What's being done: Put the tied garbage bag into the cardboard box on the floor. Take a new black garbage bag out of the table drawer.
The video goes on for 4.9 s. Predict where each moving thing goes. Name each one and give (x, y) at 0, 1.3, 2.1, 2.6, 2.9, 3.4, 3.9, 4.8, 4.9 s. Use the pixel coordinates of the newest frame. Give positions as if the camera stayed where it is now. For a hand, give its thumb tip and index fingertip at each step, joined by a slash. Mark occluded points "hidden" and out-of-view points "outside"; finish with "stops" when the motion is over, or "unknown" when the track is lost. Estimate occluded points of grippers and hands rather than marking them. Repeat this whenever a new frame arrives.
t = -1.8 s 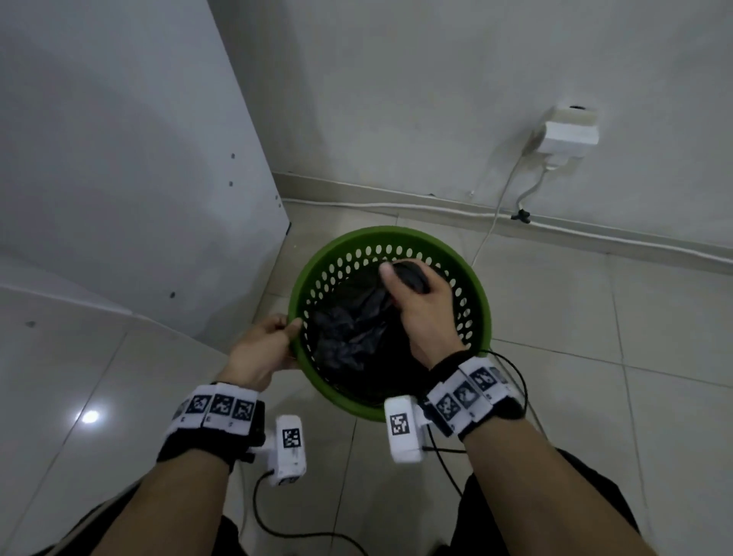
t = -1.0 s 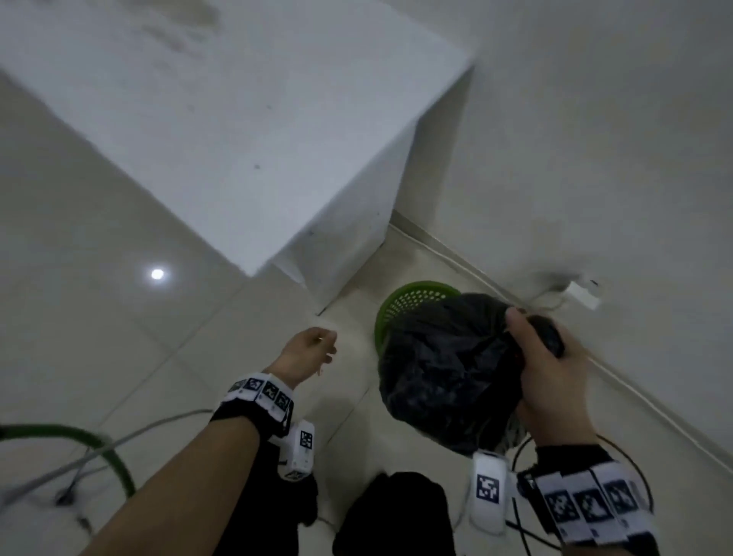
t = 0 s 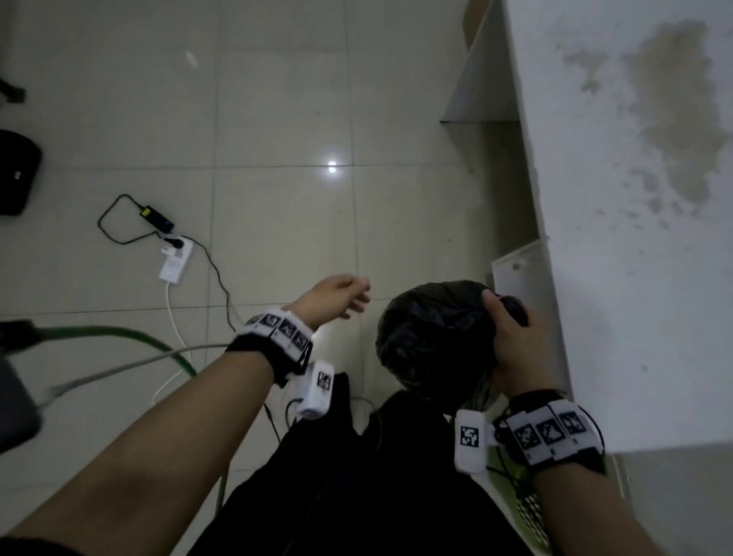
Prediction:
tied black garbage bag: (439, 342) outside outside outside outside outside outside hidden hidden
left hand: (366, 280)/(368, 293) outside outside outside outside outside outside (405, 2)/(399, 5) (404, 31)/(398, 31)
right hand: (484, 291)/(483, 304) outside outside outside outside outside outside (355, 32)/(356, 35) (337, 56)/(339, 59)

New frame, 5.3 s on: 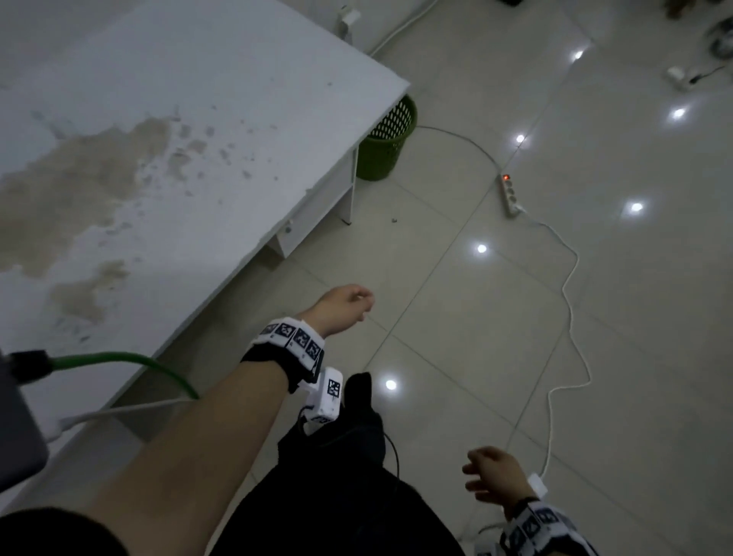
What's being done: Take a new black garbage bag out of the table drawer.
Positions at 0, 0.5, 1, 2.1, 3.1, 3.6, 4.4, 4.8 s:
new black garbage bag: hidden hidden hidden (363, 183) (363, 125) (313, 161) (301, 163) (452, 139)
white table drawer: hidden hidden hidden (378, 177) (374, 178) (342, 158) hidden hidden
left hand: (372, 299)/(373, 299) (349, 277)/(351, 280) (273, 174)/(269, 167) (357, 193)/(354, 179) (362, 157)/(349, 151) (299, 190)/(314, 178) (319, 201)/(304, 190) (451, 158)/(445, 150)
right hand: (471, 452)/(467, 460) (432, 225)/(431, 231) (330, 174)/(329, 180) (381, 197)/(388, 216) (379, 200)/(385, 221) (336, 162)/(339, 184) (379, 181)/(384, 193) (515, 194)/(529, 203)

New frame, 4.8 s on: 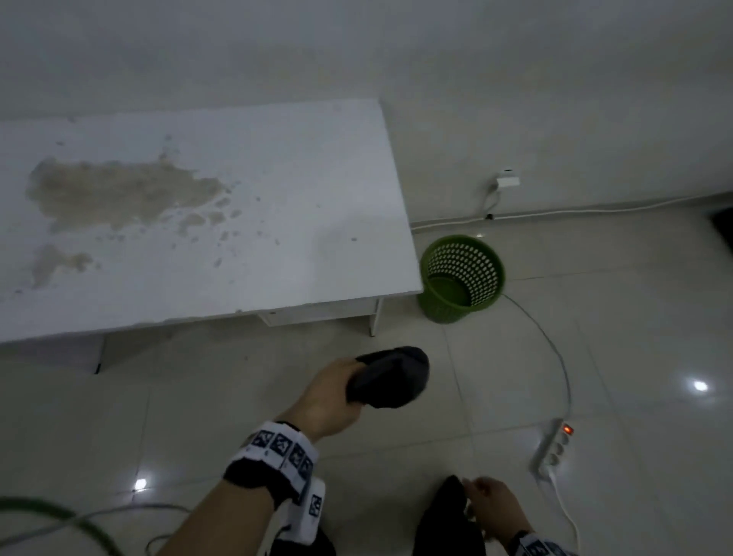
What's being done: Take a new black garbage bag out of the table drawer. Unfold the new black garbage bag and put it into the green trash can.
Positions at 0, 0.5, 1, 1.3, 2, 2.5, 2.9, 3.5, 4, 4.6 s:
new black garbage bag: (389, 377) (428, 402) (510, 249) (521, 227) (480, 249) (491, 238) (490, 253) (494, 245) (506, 250) (514, 219)
left hand: (366, 396)/(376, 382) (416, 420)/(420, 424) (508, 266)/(504, 266) (531, 245)/(523, 236) (460, 235)/(466, 232) (508, 259)/(475, 226) (477, 234)/(476, 229) (498, 224)/(491, 217) (465, 241)/(452, 244) (511, 205)/(507, 199)
right hand: (459, 482)/(466, 509) (574, 327)/(571, 340) (554, 296)/(554, 307) (537, 227)/(524, 222) (499, 232)/(502, 220) (494, 233)/(487, 233) (509, 222)/(505, 226) (491, 237)/(485, 229) (544, 190)/(541, 190) (550, 182)/(542, 171)

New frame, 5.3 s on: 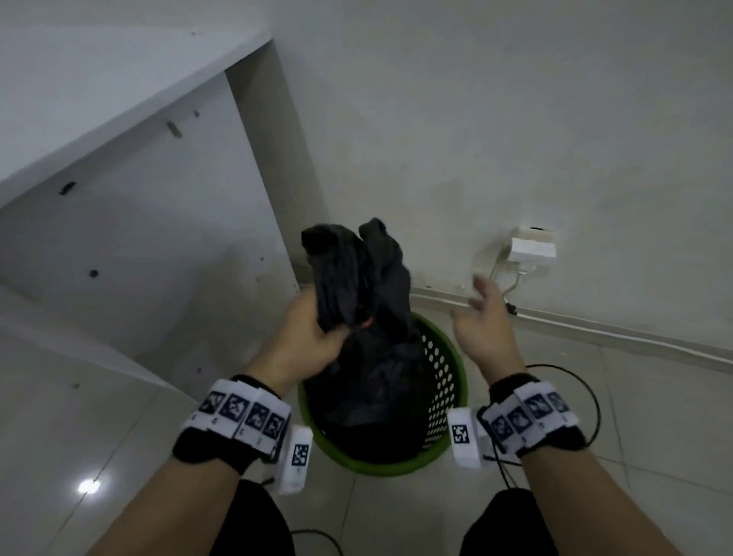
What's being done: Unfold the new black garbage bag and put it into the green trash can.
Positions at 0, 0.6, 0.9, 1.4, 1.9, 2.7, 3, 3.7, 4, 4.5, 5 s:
new black garbage bag: (366, 338) (369, 352) (382, 350) (379, 329) (411, 371) (383, 432) (380, 408) (380, 394) (375, 384) (379, 369) (383, 396)
left hand: (369, 316)/(357, 283) (332, 257)/(336, 253) (355, 283)/(362, 299) (222, 274)/(225, 267) (342, 449)/(347, 456) (313, 495)/(261, 477) (320, 369)/(306, 387) (333, 338)/(328, 338) (329, 317)/(308, 330) (332, 311)/(324, 331) (303, 349)/(305, 357)
right hand: (447, 306)/(467, 278) (391, 360)/(418, 359) (398, 312)/(399, 319) (539, 268)/(537, 267) (536, 315)/(542, 304) (454, 387)/(462, 404) (446, 379)/(451, 349) (431, 363)/(426, 335) (423, 379)/(431, 317) (414, 333)/(415, 310) (442, 331)/(440, 339)

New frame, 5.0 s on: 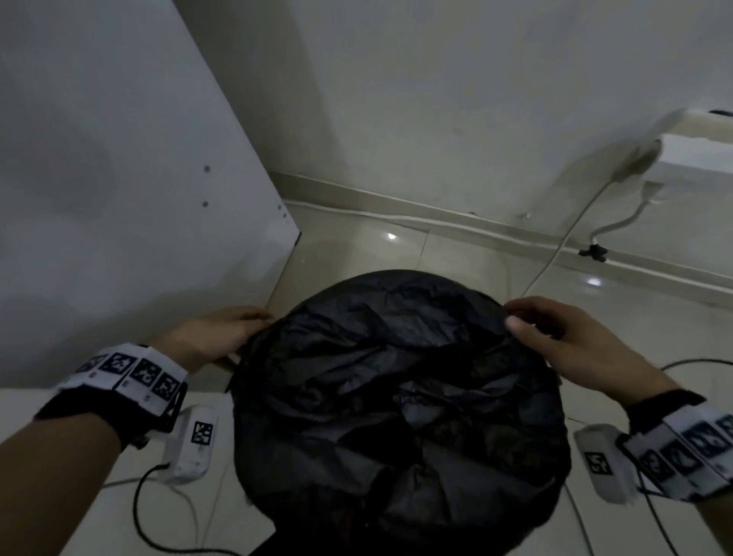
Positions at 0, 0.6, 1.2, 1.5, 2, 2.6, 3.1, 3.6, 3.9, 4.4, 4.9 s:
new black garbage bag: (399, 407) (398, 425) (393, 431) (401, 412) (395, 456) outside outside outside outside outside (334, 474)
green perforated trash can: (381, 282) (381, 282) (381, 282) (387, 341) (398, 454) outside outside outside outside outside (332, 484)
left hand: (279, 319)/(284, 328) (266, 508)/(291, 469) (266, 487)/(295, 463) (284, 480)/(301, 457) (320, 473)/(297, 397) (278, 547)/(337, 490) outside/(358, 507) outside/(368, 515) outside/(377, 545) (288, 550)/(345, 495) (220, 439)/(243, 389)
right hand: (510, 315)/(498, 318) (533, 465)/(512, 453) (541, 532)/(521, 468) (498, 525)/(500, 475) (581, 549)/(582, 527) (379, 544)/(398, 461) (377, 530)/(394, 501) (356, 520)/(370, 479) (373, 519)/(389, 488) (359, 543)/(356, 540) (549, 544)/(546, 486)

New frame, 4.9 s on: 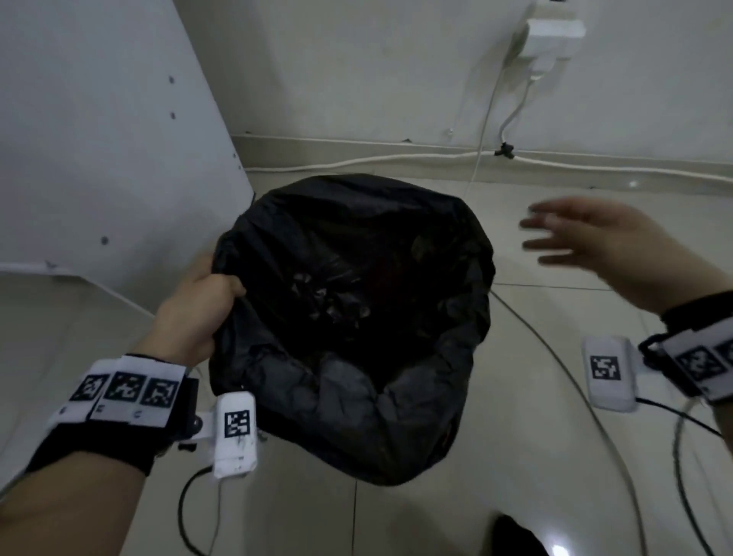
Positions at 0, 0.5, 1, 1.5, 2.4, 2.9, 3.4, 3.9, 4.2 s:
new black garbage bag: (355, 315) (372, 267) (369, 248) (370, 227) (363, 215) (367, 224) (366, 212) stops
green perforated trash can: (355, 327) (372, 280) (369, 264) (365, 246) stops
left hand: (242, 296)/(252, 259) (260, 219)/(270, 243) (286, 251)/(276, 239) (297, 280)/(320, 279) (351, 307)/(365, 307) (370, 321)/(374, 315) (356, 300)/(369, 295) (387, 302)/(385, 304) (374, 299)/(380, 303)
right hand: (539, 218)/(525, 213) (504, 227)/(470, 235) (499, 314)/(497, 318) (390, 328)/(381, 318) (379, 319)/(373, 306) (381, 326)/(371, 335) (378, 318)/(370, 310) (394, 317)/(404, 309) (393, 309)/(389, 304)

